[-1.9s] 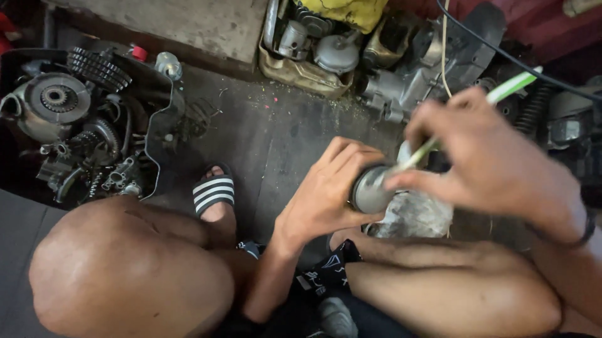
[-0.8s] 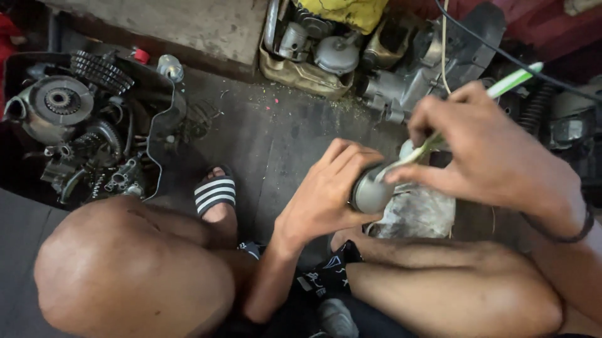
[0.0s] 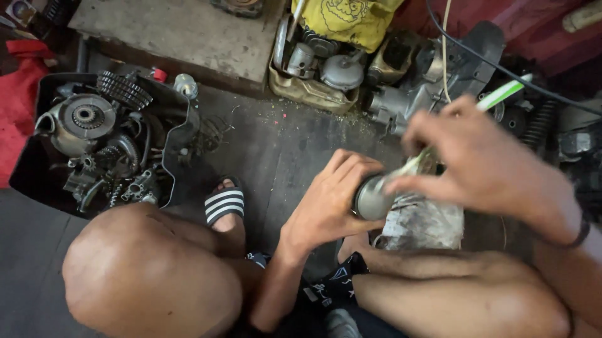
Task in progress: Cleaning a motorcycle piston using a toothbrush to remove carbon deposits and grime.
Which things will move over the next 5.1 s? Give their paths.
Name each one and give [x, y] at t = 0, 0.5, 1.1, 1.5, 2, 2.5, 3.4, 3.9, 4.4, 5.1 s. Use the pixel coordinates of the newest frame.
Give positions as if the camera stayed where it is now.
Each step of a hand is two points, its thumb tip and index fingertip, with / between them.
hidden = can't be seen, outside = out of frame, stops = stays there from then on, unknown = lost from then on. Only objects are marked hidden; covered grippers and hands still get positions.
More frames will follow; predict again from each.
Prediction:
green and white toothbrush: [455, 131] [443, 138] [451, 129] [449, 137] [452, 132] [450, 135] [441, 149] [449, 141] [460, 134] [445, 152]
left hand: [379, 220]/[383, 170] [380, 220]/[384, 172] [377, 219]/[380, 166] [379, 221]/[384, 170] [378, 221]/[384, 171] [379, 221]/[384, 171] [382, 221]/[387, 176] [381, 222]/[386, 174] [377, 218]/[382, 168] [393, 210]/[380, 163]
right hand: [395, 195]/[409, 150] [385, 213]/[399, 175] [398, 197]/[412, 152] [391, 208]/[407, 170] [396, 197]/[411, 152] [395, 196]/[412, 150] [388, 209]/[400, 173] [392, 205]/[409, 168] [403, 199]/[419, 152] [398, 219]/[410, 178]

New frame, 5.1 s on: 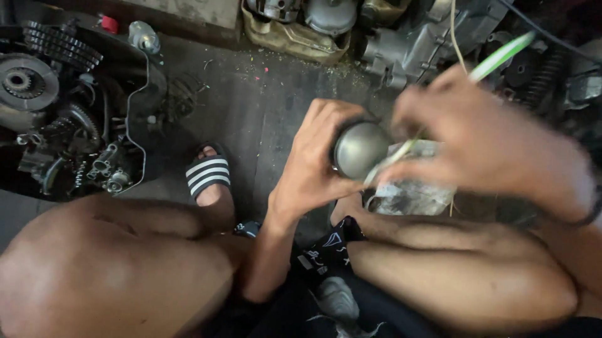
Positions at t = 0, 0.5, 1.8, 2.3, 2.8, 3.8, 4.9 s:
silver metal piston: [361, 150] [334, 137] [360, 147] [350, 150] [351, 149] [363, 157] [367, 164]
green and white toothbrush: [446, 103] [489, 93] [469, 79] [476, 156] [481, 144] [450, 98] [462, 78]
left hand: [385, 175]/[371, 121] [365, 157]/[342, 104] [378, 171]/[369, 118] [377, 174]/[362, 120] [379, 177]/[363, 117] [382, 184]/[376, 130] [383, 187]/[380, 134]
right hand: [390, 185]/[404, 137] [440, 100]/[463, 84] [386, 132]/[420, 96] [442, 151]/[456, 133] [447, 133]/[466, 126] [365, 164]/[405, 135] [392, 133]/[426, 105]

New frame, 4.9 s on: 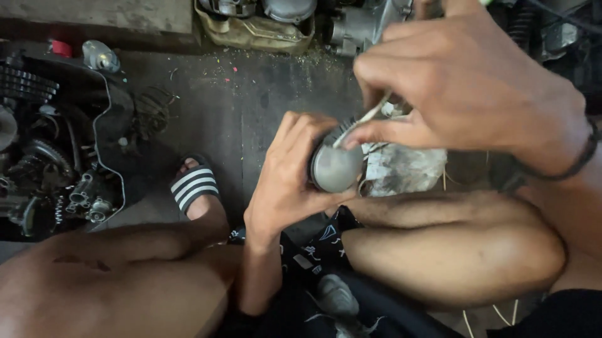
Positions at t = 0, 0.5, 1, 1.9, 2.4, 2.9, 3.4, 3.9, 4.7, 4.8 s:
silver metal piston: [336, 165] [336, 166] [334, 167] [340, 171] [341, 174] [339, 173] [336, 176] [326, 176] [331, 174] [331, 171]
green and white toothbrush: [416, 64] [411, 68] [410, 66] [414, 88] [418, 90] [419, 85] [412, 92] [401, 91] [414, 83] [421, 60]
left hand: [357, 187]/[342, 133] [356, 190]/[341, 134] [355, 190]/[338, 133] [358, 198]/[350, 141] [362, 200]/[352, 141] [355, 203]/[348, 142] [358, 206]/[344, 142] [354, 206]/[337, 145] [354, 203]/[340, 142] [351, 203]/[339, 137]
right hand: [355, 131]/[384, 97] [347, 160]/[377, 111] [344, 167]/[379, 117] [343, 193]/[372, 149] [348, 191]/[383, 150] [349, 191]/[377, 148] [345, 199]/[374, 155] [341, 203]/[370, 142] [349, 192]/[370, 136] [353, 179]/[375, 126]

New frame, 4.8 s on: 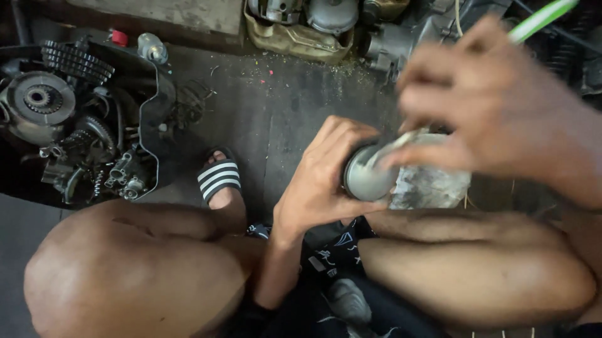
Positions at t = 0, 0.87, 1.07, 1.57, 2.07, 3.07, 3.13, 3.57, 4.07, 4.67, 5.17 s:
silver metal piston: [370, 173] [375, 171] [373, 167] [372, 165] [366, 165] [355, 163] [352, 160] [350, 158] [348, 160] [350, 160] [361, 163]
green and white toothbrush: [472, 75] [478, 91] [480, 74] [472, 89] [464, 107] [449, 112] [463, 86] [438, 109] [452, 100] [463, 86] [458, 93]
left hand: [385, 206]/[382, 140] [386, 200]/[384, 138] [382, 200]/[383, 138] [386, 194]/[378, 131] [382, 192]/[371, 131] [378, 191]/[365, 132] [374, 187]/[362, 130] [375, 187]/[360, 128] [377, 193]/[359, 132] [373, 187]/[358, 130] [375, 190]/[367, 130]
right hand: [390, 182]/[418, 134] [389, 184]/[425, 137] [397, 171]/[426, 124] [396, 183]/[424, 137] [392, 202]/[416, 153] [379, 202]/[406, 153] [385, 179]/[414, 134] [375, 197]/[399, 149] [381, 178]/[409, 140] [387, 175]/[415, 125] [380, 177]/[406, 129]

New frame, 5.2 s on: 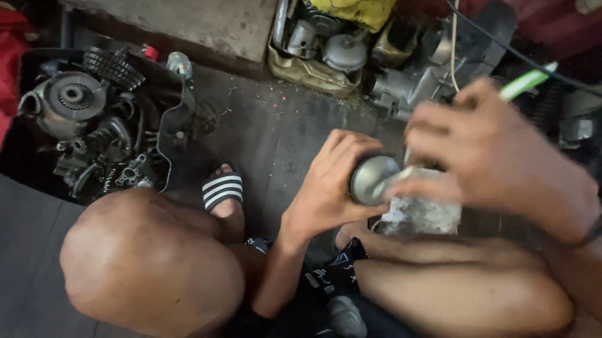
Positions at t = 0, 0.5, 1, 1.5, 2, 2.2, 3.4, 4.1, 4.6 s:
silver metal piston: [374, 180] [379, 183] [378, 184] [377, 184] [372, 182] [368, 178] [360, 178] [354, 173] [356, 175]
green and white toothbrush: [465, 126] [447, 131] [446, 135] [456, 133] [469, 122] [462, 117] [448, 143] [468, 112] [460, 115]
left hand: [384, 206]/[383, 150] [387, 210]/[389, 154] [386, 208]/[389, 157] [388, 210]/[388, 156] [383, 211]/[384, 154] [383, 204]/[379, 150] [382, 203]/[372, 148] [377, 192]/[364, 144] [378, 195]/[369, 147]
right hand: [391, 195]/[417, 153] [382, 201]/[409, 159] [381, 200]/[409, 163] [386, 201]/[411, 159] [389, 190]/[423, 142] [392, 184]/[424, 150] [383, 212]/[408, 169] [396, 180]/[431, 139] [391, 181]/[423, 141]

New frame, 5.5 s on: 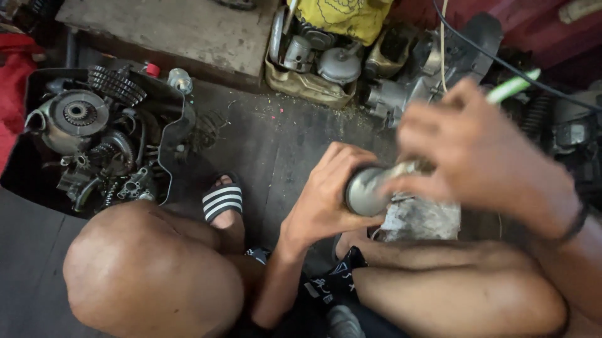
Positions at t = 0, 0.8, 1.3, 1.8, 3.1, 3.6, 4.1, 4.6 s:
silver metal piston: [368, 192] [368, 192] [369, 192] [367, 191] [368, 192] [368, 190] [364, 189] [355, 180]
green and white toothbrush: [454, 128] [452, 125] [449, 121] [432, 141] [432, 164] [434, 145] [438, 149] [440, 122]
left hand: [380, 219]/[378, 164] [378, 218]/[377, 164] [379, 216]/[376, 162] [378, 216]/[377, 163] [381, 219]/[381, 166] [383, 214]/[385, 162] [380, 209]/[375, 148] [375, 201]/[355, 133]
right hand: [384, 190]/[408, 155] [382, 190]/[412, 151] [384, 178]/[414, 144] [372, 206]/[398, 167] [368, 216]/[397, 180] [404, 166]/[407, 148] [409, 167]/[407, 150] [427, 115]/[438, 117]

